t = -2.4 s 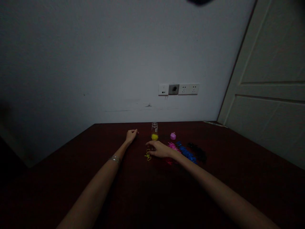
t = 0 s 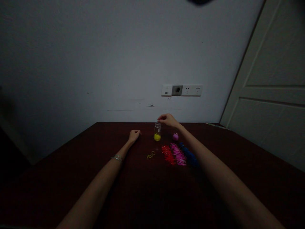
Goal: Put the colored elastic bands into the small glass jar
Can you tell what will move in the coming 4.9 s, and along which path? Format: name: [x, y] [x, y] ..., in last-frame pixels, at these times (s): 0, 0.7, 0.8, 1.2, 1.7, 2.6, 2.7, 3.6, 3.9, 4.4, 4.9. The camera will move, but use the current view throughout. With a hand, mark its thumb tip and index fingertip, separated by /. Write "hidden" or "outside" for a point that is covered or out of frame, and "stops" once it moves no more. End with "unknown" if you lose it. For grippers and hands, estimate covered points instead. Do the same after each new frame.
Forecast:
bunch of yellow elastic bands: [151, 155] [151, 155] [151, 155] [151, 156] [150, 156] [158, 120] [158, 120] [158, 123] hidden hidden hidden
left hand: [139, 131]/[141, 134] [149, 139]/[145, 142] [151, 146]/[146, 147] [151, 158]/[148, 155] [146, 156]/[148, 157] [159, 119]/[158, 120] [159, 120]/[159, 120] [158, 121]/[157, 122] [150, 119]/[152, 121] [151, 124]/[152, 127] [151, 126]/[153, 129]
right hand: [159, 121]/[158, 121] [160, 144]/[155, 145] [160, 148]/[154, 148] [156, 153]/[151, 153] [157, 152]/[151, 153] [158, 152]/[152, 153] [158, 152]/[152, 154] [157, 153]/[151, 153] [160, 134]/[156, 132] [161, 122]/[157, 118] [160, 123]/[156, 119]

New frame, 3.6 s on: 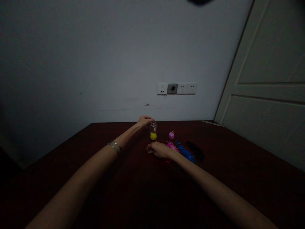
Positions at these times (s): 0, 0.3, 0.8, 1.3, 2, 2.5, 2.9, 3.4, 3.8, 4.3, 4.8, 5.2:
small glass jar: [153, 131] [153, 131] [153, 131] [153, 131] [153, 131] [153, 131] [154, 130] [155, 130] [160, 130] stops
bunch of red elastic bands: hidden hidden hidden hidden [161, 149] [161, 149] [161, 148] [162, 148] [162, 147] [165, 134] [161, 120] [161, 124]
left hand: [154, 120]/[153, 121] [146, 118]/[148, 120] [147, 123]/[148, 126] [147, 125]/[149, 128] [139, 125]/[141, 125] [149, 132]/[150, 125] [153, 135]/[155, 128] [154, 134]/[156, 130] [161, 135]/[160, 130] stops
right hand: [153, 152]/[147, 152] [156, 133]/[151, 131] [157, 121]/[153, 117] [156, 122]/[152, 118] [162, 133]/[159, 133] [167, 154]/[162, 149] [166, 152]/[162, 149] [167, 150]/[164, 151] [167, 150]/[164, 151] [165, 134]/[164, 135] [161, 119]/[161, 119] [162, 123]/[161, 123]

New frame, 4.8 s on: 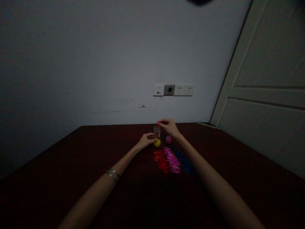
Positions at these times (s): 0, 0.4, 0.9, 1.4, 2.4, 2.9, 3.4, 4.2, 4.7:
bunch of red elastic bands: [158, 125] [157, 129] [158, 141] [158, 142] [158, 141] [158, 141] [158, 141] hidden hidden
bunch of red elastic bands: hidden hidden [156, 153] [156, 153] [156, 154] [156, 147] [158, 126] [159, 133] [158, 141]
left hand: [158, 141]/[158, 136] [158, 142]/[159, 136] [158, 142]/[158, 136] [156, 144]/[158, 134] [155, 156]/[156, 156] [156, 150]/[156, 150] [158, 128]/[158, 128] [159, 128]/[160, 127] [160, 129]/[160, 127]
right hand: [158, 124]/[157, 123] [159, 127]/[158, 127] [159, 127]/[159, 126] [164, 129]/[162, 123] [172, 140]/[169, 142] [172, 139]/[169, 141] [170, 136]/[168, 138] [169, 135]/[167, 136] [170, 140]/[166, 141]

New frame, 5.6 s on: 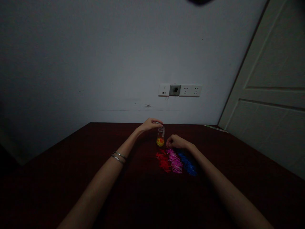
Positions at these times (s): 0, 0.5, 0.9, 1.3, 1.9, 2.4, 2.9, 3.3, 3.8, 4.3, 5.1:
bunch of red elastic bands: hidden hidden hidden hidden [159, 155] [159, 155] [160, 154] [159, 154] [159, 143] [160, 119] [162, 124]
left hand: [162, 127]/[163, 125] [151, 131]/[152, 134] [150, 133]/[151, 136] [150, 134]/[151, 138] [152, 139]/[153, 142] [155, 154]/[156, 152] [158, 158]/[161, 156] [156, 155]/[159, 155] [157, 146]/[158, 145] [161, 123]/[159, 122] [163, 126]/[162, 125]
right hand: [171, 145]/[167, 147] [172, 136]/[170, 137] [169, 126]/[168, 127] [165, 123]/[164, 124] [172, 144]/[170, 145] [170, 145]/[168, 146] [172, 145]/[169, 146] [172, 145]/[170, 146] stops

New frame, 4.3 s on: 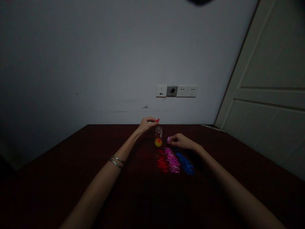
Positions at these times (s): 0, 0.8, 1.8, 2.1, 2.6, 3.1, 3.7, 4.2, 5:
bunch of red elastic bands: [158, 120] [159, 125] [159, 140] hidden hidden hidden hidden hidden hidden
red elastic band: hidden hidden hidden [147, 155] [147, 156] [147, 157] [158, 127] hidden hidden
bunch of red elastic bands: hidden hidden [161, 153] [162, 153] [160, 153] [160, 153] [159, 151] [160, 151] [163, 121]
left hand: [159, 124]/[157, 123] [161, 127]/[160, 126] [152, 124]/[154, 124] [147, 144]/[147, 144] [146, 161]/[146, 158] [144, 155]/[147, 157] [156, 128]/[158, 128] [157, 122]/[157, 123] [147, 132]/[148, 136]
right hand: [171, 144]/[169, 146] [172, 146]/[169, 148] [171, 147]/[167, 148] [165, 153]/[161, 150] [162, 153]/[158, 152] [162, 151]/[158, 152] [166, 153]/[159, 153] [165, 153]/[158, 151] [163, 124]/[162, 120]

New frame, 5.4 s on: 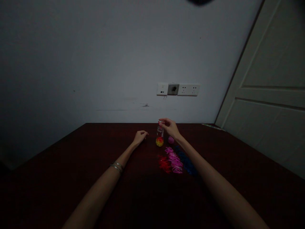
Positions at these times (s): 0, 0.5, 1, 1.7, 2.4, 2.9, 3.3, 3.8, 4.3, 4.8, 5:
bunch of red elastic bands: [160, 122] [160, 124] [160, 139] hidden hidden hidden hidden hidden hidden hidden hidden
bunch of red elastic bands: hidden hidden [163, 160] [163, 160] [161, 158] [161, 151] [164, 126] [160, 125] [160, 137] stops
right hand: [160, 125]/[159, 121] [160, 126]/[160, 122] [166, 128]/[164, 125] [168, 166]/[163, 160] [164, 161]/[161, 160] [163, 152]/[161, 151] [166, 128]/[164, 127] [163, 125]/[160, 126] [163, 125]/[162, 125] [170, 139]/[170, 140] [171, 144]/[172, 145]

